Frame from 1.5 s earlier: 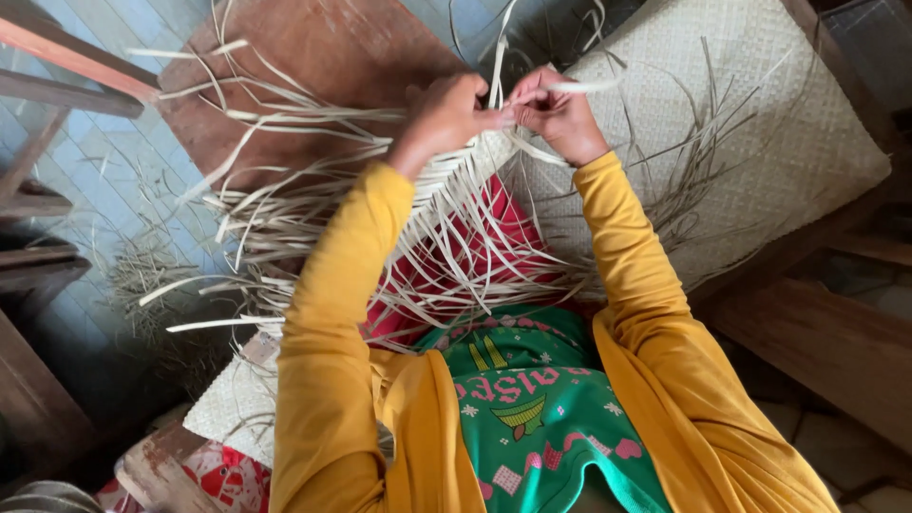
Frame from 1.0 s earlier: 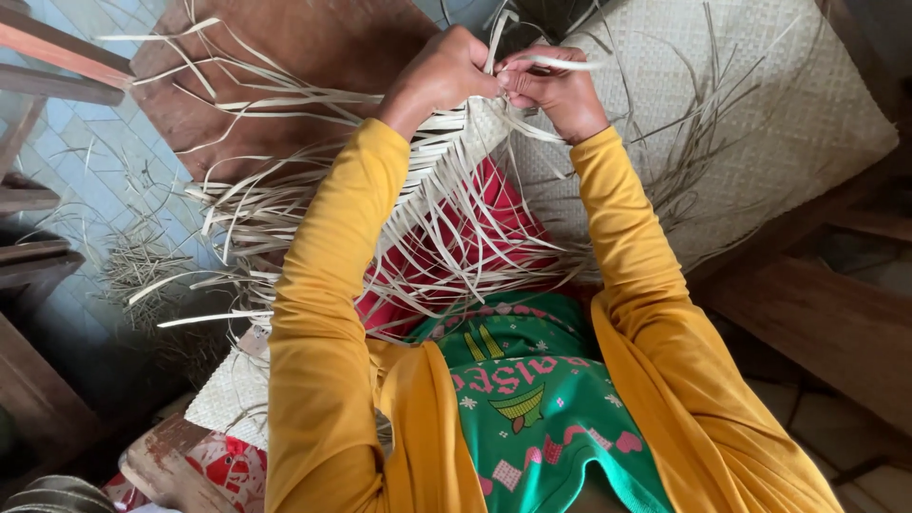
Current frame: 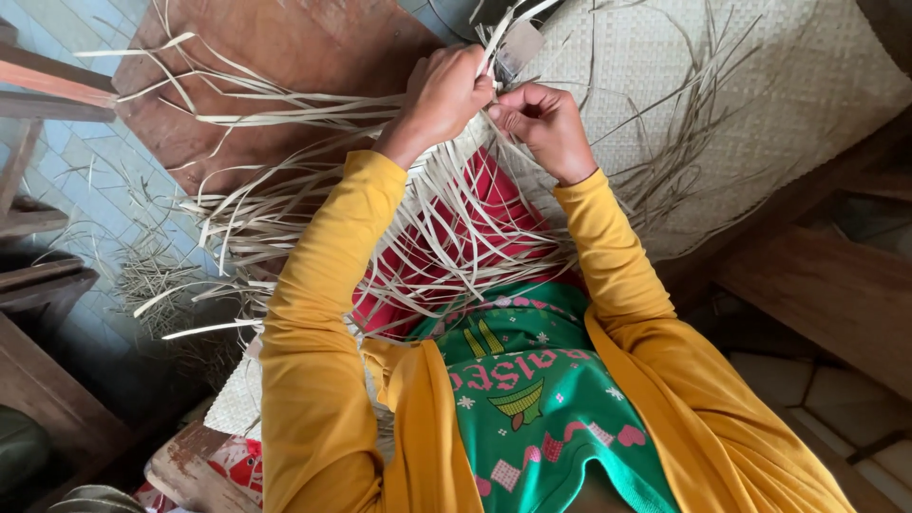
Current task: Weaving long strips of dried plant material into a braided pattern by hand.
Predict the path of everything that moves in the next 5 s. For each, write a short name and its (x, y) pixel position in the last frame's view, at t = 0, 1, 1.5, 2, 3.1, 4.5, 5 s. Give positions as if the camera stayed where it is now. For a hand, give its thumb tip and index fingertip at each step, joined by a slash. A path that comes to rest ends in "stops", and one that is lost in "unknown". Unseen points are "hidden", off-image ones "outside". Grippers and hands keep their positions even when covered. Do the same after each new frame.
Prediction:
left hand: (482, 73)/(470, 85) (482, 83)/(449, 88) (433, 89)/(447, 104) (423, 96)/(428, 104) (435, 97)/(444, 121) (481, 97)/(461, 115) (469, 105)/(451, 113)
right hand: (490, 114)/(494, 111) (491, 76)/(494, 77) (490, 73)/(496, 77) (498, 89)/(485, 90) (469, 73)/(468, 77) (483, 116)/(483, 118) (507, 46)/(519, 65)

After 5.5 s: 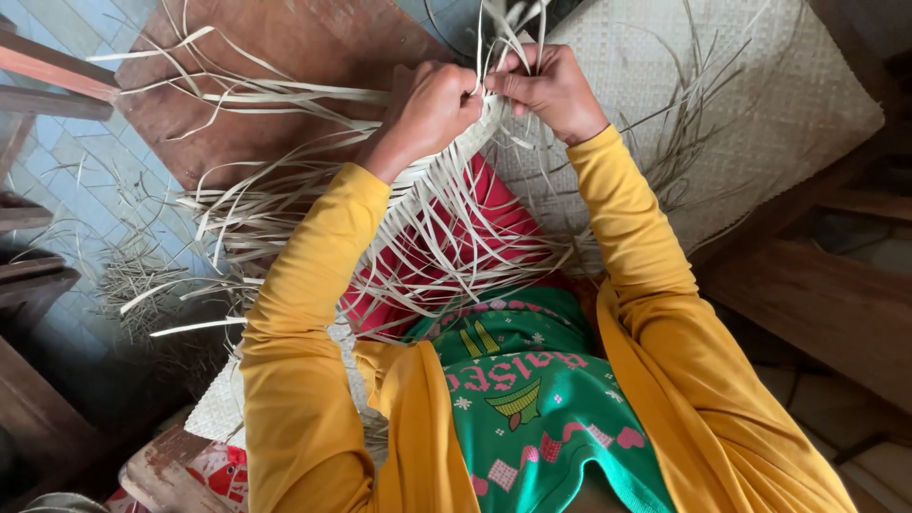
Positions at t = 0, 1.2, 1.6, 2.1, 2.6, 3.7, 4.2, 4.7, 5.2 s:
partly woven braid of pale dried strips: (428, 178) (427, 183) (429, 180) (428, 179) (429, 182) (421, 182) (417, 185) (413, 189) (409, 193)
left hand: (476, 98)/(463, 114) (485, 91)/(463, 105) (483, 104)/(466, 115) (483, 96)/(461, 110) (498, 91)/(474, 105) outside unknown
right hand: (483, 83)/(498, 81) (494, 119)/(500, 117) (527, 54)/(545, 54) (498, 77)/(506, 81) (493, 115)/(494, 119) (518, 109)/(609, 64) (510, 130)/(590, 55) (521, 140)/(508, 123) (515, 123)/(498, 118)

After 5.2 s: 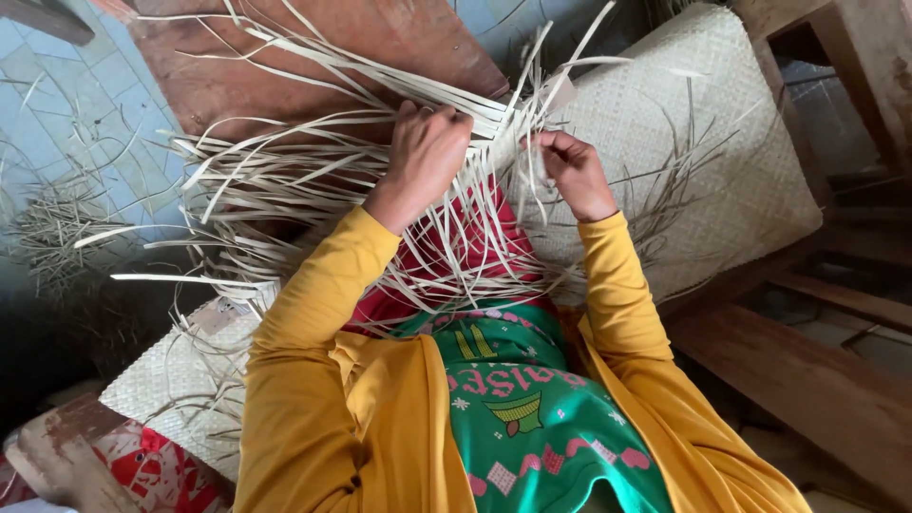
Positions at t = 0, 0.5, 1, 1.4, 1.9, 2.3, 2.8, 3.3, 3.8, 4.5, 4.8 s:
partly woven braid of pale dried strips: (428, 192) (411, 205) (416, 212) (417, 212) (421, 214) (429, 206) (430, 205) (413, 212) (424, 192) stops
left hand: (440, 141)/(462, 125) (453, 155)/(464, 126) (519, 204)/(522, 194) (471, 148)/(473, 149) (487, 167)/(497, 151) (474, 134)/(465, 123) (478, 137)/(476, 116) (495, 188)/(500, 173) (497, 136)/(502, 109) (501, 121)/(478, 130) (502, 122)/(493, 128)
right hand: (542, 152)/(528, 143) (520, 169)/(507, 148) (508, 163)/(505, 156) (506, 162)/(504, 159) (509, 152)/(508, 151) (515, 152)/(522, 148) (516, 150)/(523, 148) (514, 140)/(514, 145) (510, 145)/(512, 142) (515, 134)/(515, 139) (511, 138)/(525, 144)

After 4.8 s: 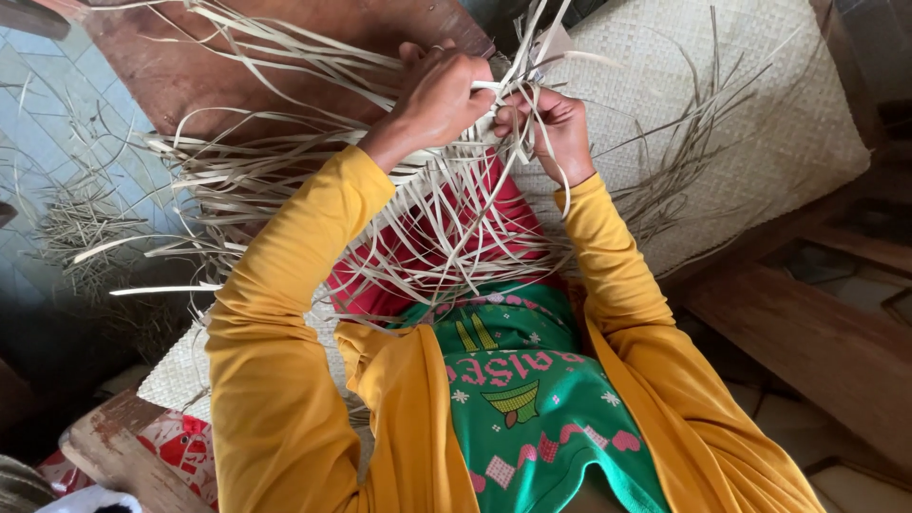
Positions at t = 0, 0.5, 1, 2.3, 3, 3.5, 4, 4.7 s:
left hand: (491, 93)/(481, 101) (482, 101)/(460, 109) (479, 96)/(458, 109) (480, 108)/(461, 107) (481, 117)/(455, 117) (464, 119)/(456, 122) (472, 110)/(463, 118) (460, 99)/(463, 115)
right hand: (502, 111)/(518, 116) (509, 112)/(511, 120) (504, 108)/(513, 105) (499, 116)/(504, 110) (501, 120)/(506, 114) (510, 139)/(517, 129) (569, 126)/(578, 123) (679, 125)/(683, 114)

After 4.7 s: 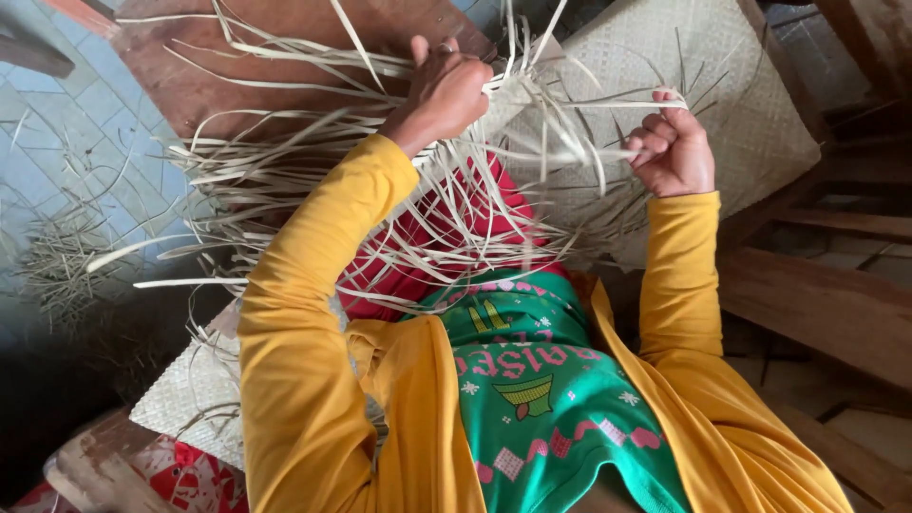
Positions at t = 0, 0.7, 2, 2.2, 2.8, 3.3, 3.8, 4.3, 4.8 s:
partly woven braid of pale dried strips: (428, 171) (426, 175) (448, 151) (449, 152) (446, 153) (448, 153) (435, 169) (439, 173) (444, 164)
left hand: (468, 94)/(471, 107) (467, 95)/(469, 69) (534, 43)/(527, 41) (521, 54)/(514, 72) outside (627, 17)/(614, 35) (534, 65)/(530, 69) (545, 46)/(570, 65) (557, 55)/(557, 68)
right hand: (662, 104)/(664, 94) (686, 17)/(679, 24) (529, 82)/(525, 68) (529, 79)/(525, 77) (535, 76)/(525, 64) (509, 90)/(527, 104) (538, 85)/(533, 82) (535, 86)/(530, 85) (544, 83)/(530, 80)

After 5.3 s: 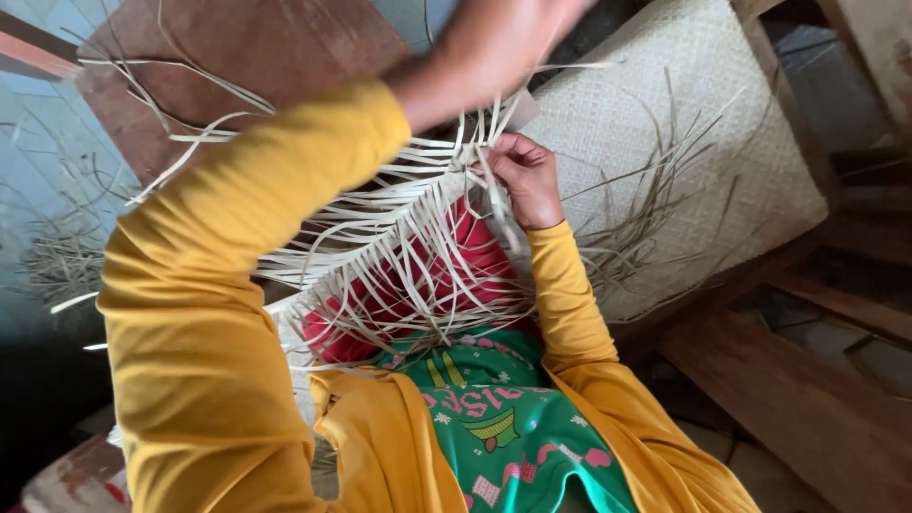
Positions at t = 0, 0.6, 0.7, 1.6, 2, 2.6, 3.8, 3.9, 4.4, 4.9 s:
left hand: (544, 87)/(546, 110) (509, 139)/(499, 134) (491, 144)/(489, 129) (493, 132)/(475, 133) (494, 135)/(473, 133) (474, 122)/(471, 126) (396, 124)/(392, 127) (370, 116)/(369, 115) (491, 139)/(470, 131) (482, 130)/(475, 138)
right hand: (479, 153)/(486, 144) (483, 150)/(488, 149) (484, 151)/(486, 148) (489, 141)/(487, 136) (494, 142)/(494, 141) (494, 138)/(493, 134) (495, 140)/(492, 141) (494, 137)/(490, 139) (495, 135)/(495, 138) (499, 135)/(507, 137)

